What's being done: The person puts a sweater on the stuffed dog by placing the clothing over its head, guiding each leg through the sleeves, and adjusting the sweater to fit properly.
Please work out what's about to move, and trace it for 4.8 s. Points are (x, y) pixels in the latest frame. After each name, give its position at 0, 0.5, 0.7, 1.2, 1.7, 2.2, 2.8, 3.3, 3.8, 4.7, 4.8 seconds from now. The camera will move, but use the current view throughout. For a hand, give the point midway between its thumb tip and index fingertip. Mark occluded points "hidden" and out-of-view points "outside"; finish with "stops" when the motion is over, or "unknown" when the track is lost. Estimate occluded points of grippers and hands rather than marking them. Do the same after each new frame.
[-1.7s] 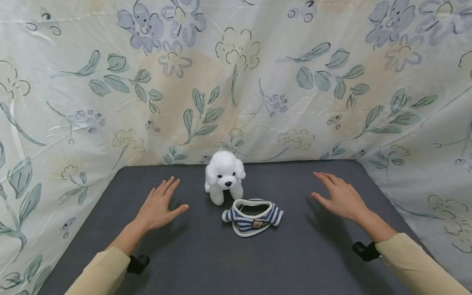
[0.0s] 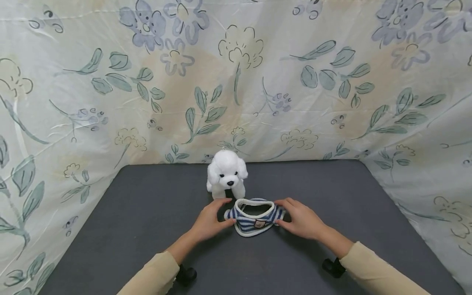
blue and white striped sweater: (254, 218) (254, 219) (254, 219) (255, 218) (253, 211) (250, 194) (241, 167) (226, 151) (221, 149) (222, 158) (222, 158)
left hand: (234, 211) (239, 211) (239, 211) (237, 213) (234, 206) (230, 192) (215, 162) (202, 144) (198, 142) (201, 159) (201, 157)
right hand: (277, 214) (274, 212) (274, 212) (275, 211) (275, 200) (276, 180) (267, 149) (255, 135) (247, 135) (245, 145) (245, 143)

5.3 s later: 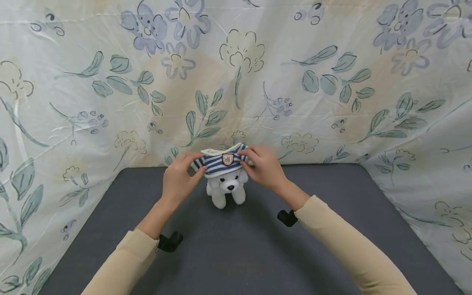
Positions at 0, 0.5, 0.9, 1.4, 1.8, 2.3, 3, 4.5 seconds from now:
blue and white striped sweater: (223, 161) (223, 161) (223, 161) (224, 171) (225, 180) (226, 189) stops
left hand: (205, 162) (217, 177) (218, 177) (217, 188) (217, 196) (217, 202) (217, 194) (219, 171)
right hand: (241, 159) (239, 169) (242, 167) (245, 180) (247, 190) (245, 196) (245, 185) (233, 167)

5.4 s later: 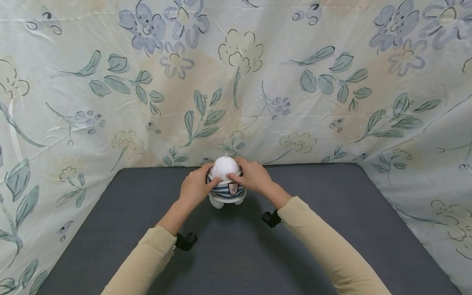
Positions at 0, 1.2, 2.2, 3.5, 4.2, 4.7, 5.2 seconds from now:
blue and white striped sweater: (226, 190) (226, 192) (226, 194) (224, 200) stops
right hand: (233, 168) (234, 170) (236, 173) (236, 180) stops

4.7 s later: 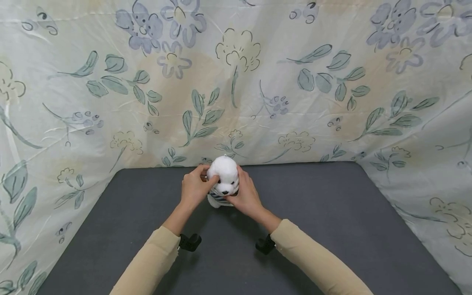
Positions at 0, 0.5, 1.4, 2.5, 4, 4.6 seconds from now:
left hand: (216, 172) (216, 173) (216, 174) (216, 174) (209, 183) (210, 182)
right hand: (231, 180) (233, 179) (238, 179) (230, 168) (229, 169) (234, 171)

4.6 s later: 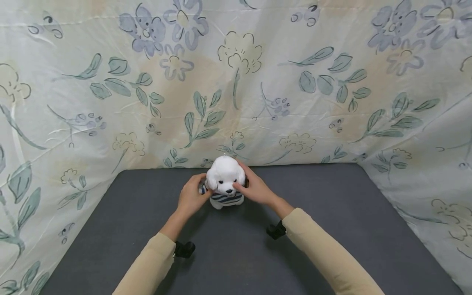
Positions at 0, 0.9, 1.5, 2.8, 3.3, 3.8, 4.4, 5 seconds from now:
white stuffed dog: (226, 181) (225, 180) (229, 184) (254, 213) (250, 211) (247, 212) stops
blue and white striped sweater: (225, 198) (225, 198) (230, 199) (252, 198) (248, 194) (244, 194) (250, 194) (250, 192)
left hand: (211, 183) (216, 183) (220, 186) (245, 201) (238, 200) (237, 187) (246, 195) (248, 192)
right hand: (236, 173) (234, 182) (237, 182) (264, 199) (261, 192) (258, 192) stops

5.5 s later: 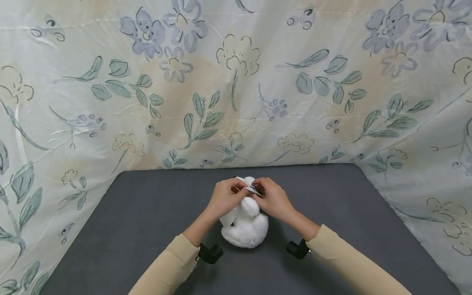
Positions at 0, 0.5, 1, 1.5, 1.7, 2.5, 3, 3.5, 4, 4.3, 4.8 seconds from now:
blue and white striped sweater: (251, 190) (252, 192) (246, 194) (245, 195) (246, 197) (249, 198) (250, 199) (250, 200) (252, 201) (253, 203) (250, 198)
left hand: (249, 190) (247, 192) (247, 198) (254, 195) (256, 196) (254, 202) (254, 203) (254, 204) (252, 206) (252, 206) (249, 200)
right hand: (254, 191) (256, 195) (254, 194) (250, 198) (250, 200) (253, 198) (256, 203) (256, 207) (257, 208) (258, 209) (257, 204)

